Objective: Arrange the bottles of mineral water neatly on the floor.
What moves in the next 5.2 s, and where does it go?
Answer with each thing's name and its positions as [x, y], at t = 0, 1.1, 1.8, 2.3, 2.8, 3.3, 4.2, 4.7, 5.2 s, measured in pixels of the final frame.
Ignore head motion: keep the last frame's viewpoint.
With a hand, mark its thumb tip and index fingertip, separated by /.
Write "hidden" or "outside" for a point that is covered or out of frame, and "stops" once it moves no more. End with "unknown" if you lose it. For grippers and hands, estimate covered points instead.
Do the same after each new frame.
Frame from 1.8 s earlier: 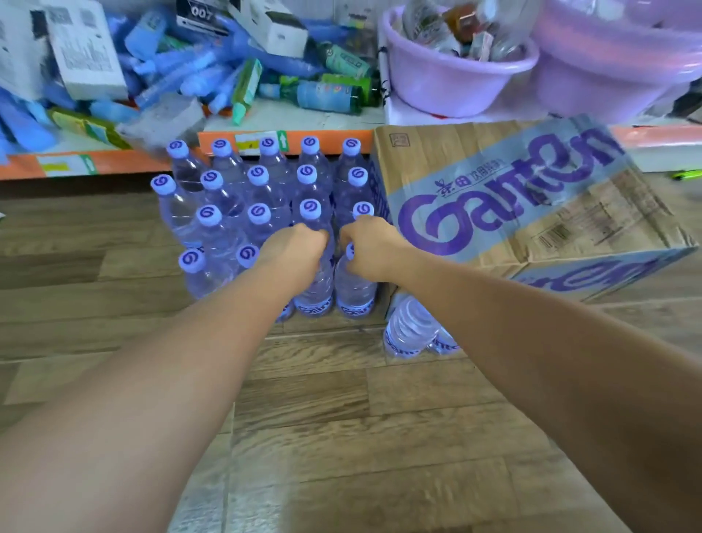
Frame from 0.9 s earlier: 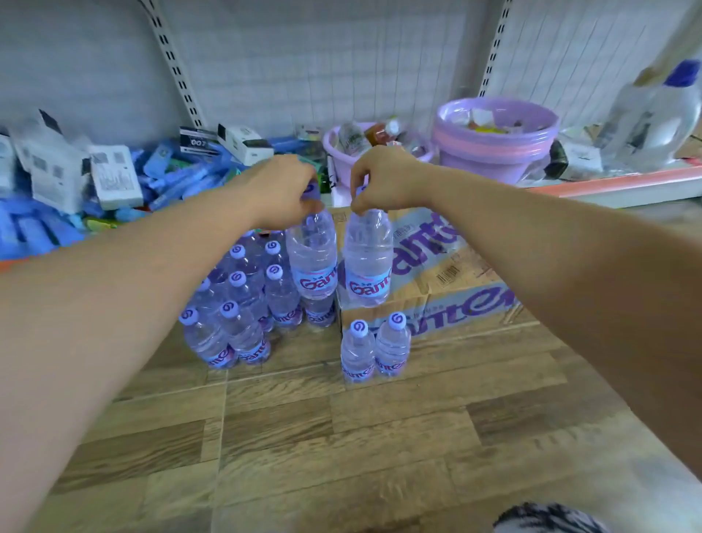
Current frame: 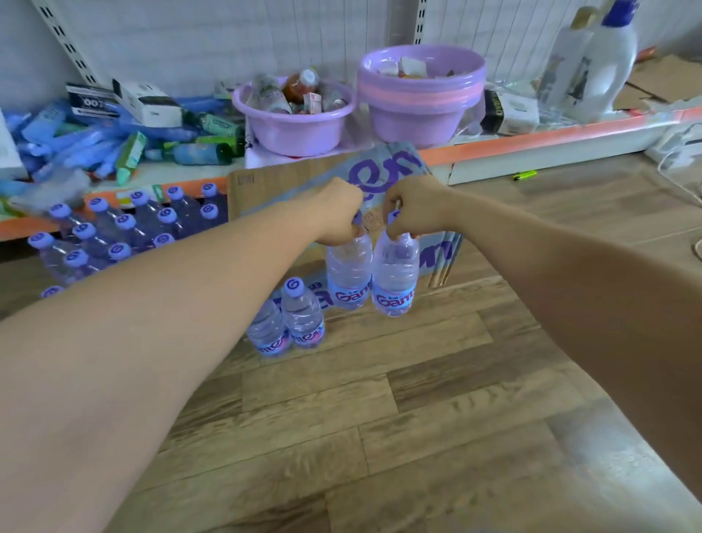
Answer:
Ganten water bottle: [350, 267] [341, 304] [338, 308] [337, 307] [328, 300] stops
Ganten water bottle: [395, 270] [374, 294] [369, 298] [367, 298] [350, 297] stops
Ganten water bottle: [53, 295] [53, 295] [53, 295] [53, 295] [53, 295] [80, 322] [108, 378] [215, 382] [261, 371]
Ganten water bottle: [129, 306] [129, 306] [129, 306] [129, 306] [129, 306] [121, 313] [160, 372] [272, 373] [302, 354]
left hand: [360, 229]/[343, 223] [342, 284]/[334, 275] [341, 286]/[339, 270] [343, 288]/[345, 265] [178, 236]/[174, 218] [55, 294]/[66, 282] [101, 358]/[98, 342] [204, 365]/[194, 351] [252, 354]/[248, 343]
right hand: [391, 234]/[390, 227] [376, 276]/[373, 267] [374, 273]/[369, 263] [365, 275]/[368, 257] [235, 244]/[241, 227] [102, 300]/[96, 265] [135, 352]/[135, 341] [259, 353]/[251, 343] [295, 338]/[288, 322]

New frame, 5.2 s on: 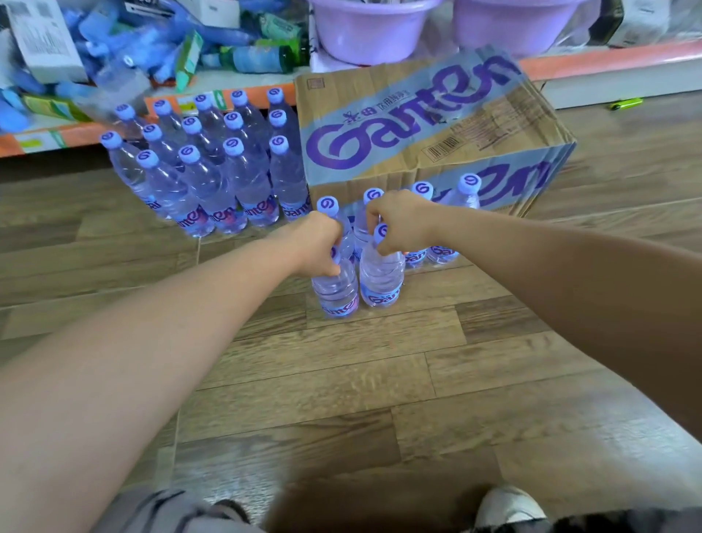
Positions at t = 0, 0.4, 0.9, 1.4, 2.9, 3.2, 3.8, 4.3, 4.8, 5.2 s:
Ganten water bottle: [336, 286] [338, 280] [334, 280] [336, 270] stops
Ganten water bottle: [250, 185] [250, 185] [250, 185] [250, 185] [226, 86] [334, 46] [563, 117] [514, 194] [492, 222] [490, 229]
Ganten water bottle: [288, 178] [288, 178] [288, 178] [288, 178] [290, 75] [412, 20] [662, 100] [582, 189] [548, 201] [544, 202]
left hand: [333, 264]/[328, 253] [331, 255]/[320, 243] [344, 262]/[333, 233] [248, 168]/[245, 151] outside outside [644, 22]/[616, 4] [560, 152]/[545, 137] [522, 179]/[505, 165] [521, 184]/[503, 164]
right hand: [379, 250]/[374, 233] [381, 243]/[376, 230] [369, 252]/[369, 230] [295, 184]/[293, 169] outside outside [689, 12]/outside [604, 151]/[590, 139] [560, 176]/[545, 166] [555, 180]/[544, 167]

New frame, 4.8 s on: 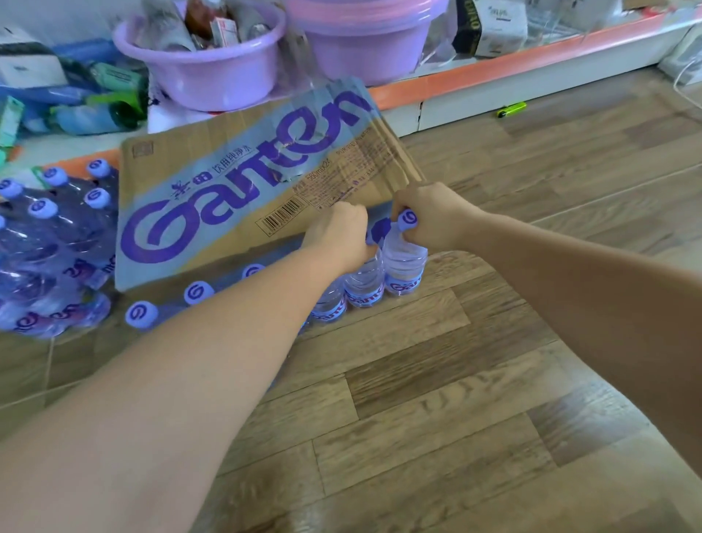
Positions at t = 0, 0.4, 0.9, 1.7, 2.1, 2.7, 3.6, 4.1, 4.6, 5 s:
Ganten water bottle: [365, 277] [366, 282] [363, 259] stops
Ganten water bottle: outside outside outside outside outside outside [164, 263] [253, 343] [280, 358] [281, 357]
Ganten water bottle: [12, 292] [12, 292] [12, 292] [12, 292] [4, 310] outside [251, 251] [308, 320] [323, 339] [324, 344]
left hand: [370, 240]/[354, 224] [374, 243]/[355, 220] [248, 207]/[237, 190] outside outside outside [101, 150]/[106, 143] [245, 295]/[225, 282] [272, 329]/[263, 314] [284, 332]/[262, 313]
right hand: [409, 231]/[396, 219] [407, 235]/[397, 220] [251, 185]/[253, 163] outside [9, 286]/outside outside [202, 128]/[209, 123] [293, 259]/[291, 244] [315, 302]/[306, 285] [306, 314]/[308, 289]

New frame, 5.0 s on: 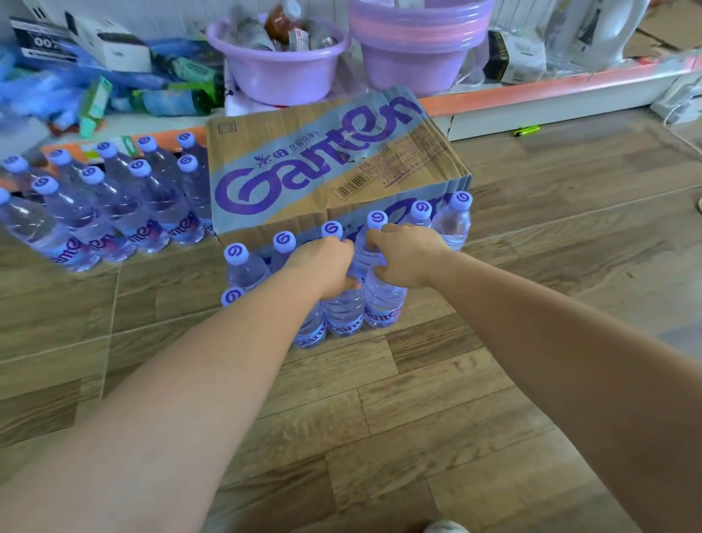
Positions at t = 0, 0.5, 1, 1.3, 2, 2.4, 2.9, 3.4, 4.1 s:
Ganten water bottle: [343, 306] [361, 310] stops
Ganten water bottle: [165, 203] [165, 203] [165, 203] [165, 203] [162, 234] [132, 249] [99, 152] [278, 104] [466, 217]
Ganten water bottle: [197, 191] [197, 191] [197, 191] [197, 191] [193, 221] [177, 247] [167, 159] [350, 103] [523, 213]
left hand: [358, 275]/[339, 260] [222, 213]/[217, 172] [149, 201]/[132, 167] [160, 188]/[145, 155] [121, 212]/[131, 197] [102, 203]/[106, 185] [51, 55]/[61, 44] outside [512, 147]/[493, 123]
right hand: [377, 263]/[376, 245] [244, 212]/[250, 165] [166, 204]/[178, 165] [173, 185]/[176, 147] [189, 199]/[175, 188] [153, 205]/[152, 196] [132, 61]/[123, 51] outside [560, 141]/[529, 133]

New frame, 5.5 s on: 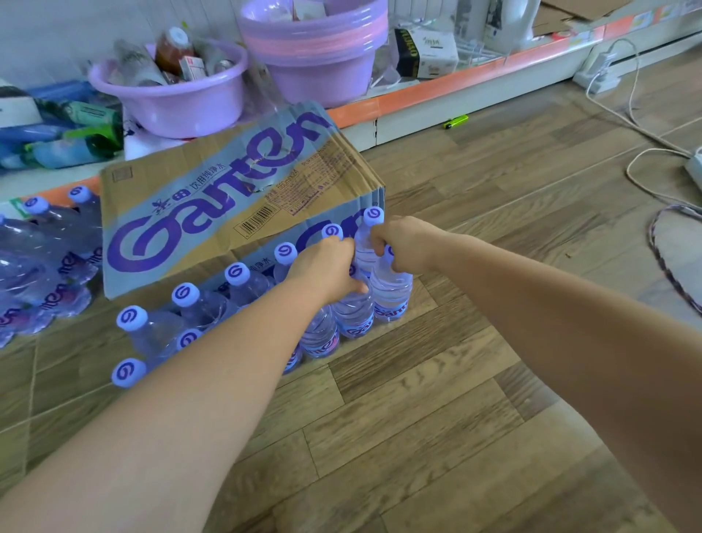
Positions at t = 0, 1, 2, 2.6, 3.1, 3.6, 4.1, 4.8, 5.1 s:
Ganten water bottle: [353, 308] hidden hidden hidden [340, 302] stops
Ganten water bottle: outside outside outside outside [57, 511] [154, 462] [181, 439] stops
Ganten water bottle: [30, 278] [30, 278] [37, 286] [34, 404] [122, 473] [223, 418] [233, 410] stops
left hand: [366, 286]/[347, 260] [51, 245]/[36, 211] outside outside outside [92, 477]/[91, 456] [140, 434]/[135, 423] [150, 449]/[141, 394] [59, 392]/[35, 349]
right hand: [396, 259]/[378, 248] [54, 252]/[70, 214] outside outside [55, 467]/[33, 472] [170, 423]/[180, 407] [200, 403]/[199, 398] [145, 417]/[171, 379] [85, 367]/[106, 324]

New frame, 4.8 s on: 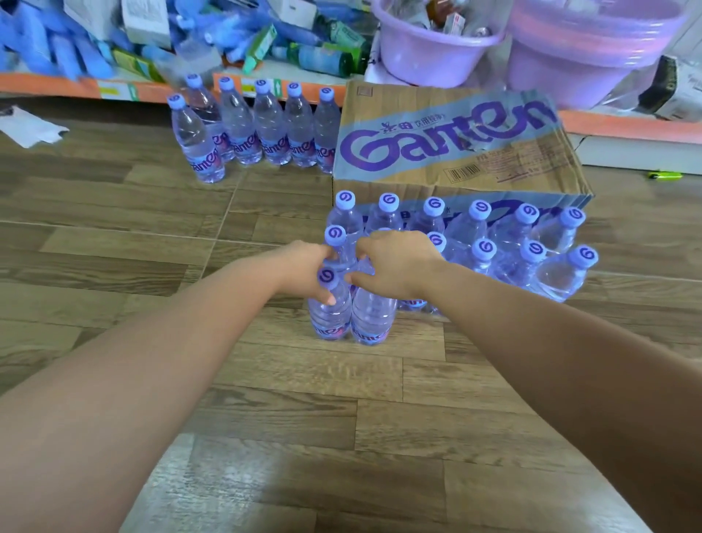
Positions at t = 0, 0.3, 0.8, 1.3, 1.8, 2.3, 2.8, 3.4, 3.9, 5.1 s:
Ganten water bottle: [301, 126] [301, 126] [301, 126] [301, 126] [301, 135] [284, 154] [258, 129] [395, 181] [444, 244] [420, 318]
Ganten water bottle: [327, 131] [327, 131] [327, 131] [327, 131] [322, 137] [310, 151] [304, 123] [463, 184] [516, 235] [461, 323]
left hand: [332, 297]/[333, 258] [309, 222]/[298, 188] [262, 150]/[254, 118] [279, 106]/[280, 77] [284, 99]/[295, 92] [266, 114]/[273, 106] [241, 65]/[243, 43] [420, 99]/[404, 83] [485, 181]/[476, 180] [436, 294]/[435, 284]
right hand: [350, 271]/[366, 257] [337, 214]/[347, 194] [309, 156]/[326, 131] [307, 112]/[323, 92] [329, 119]/[323, 98] [309, 110]/[305, 105] [308, 53]/[291, 45] [478, 95]/[457, 86] [547, 171]/[539, 153] [481, 298]/[469, 283]

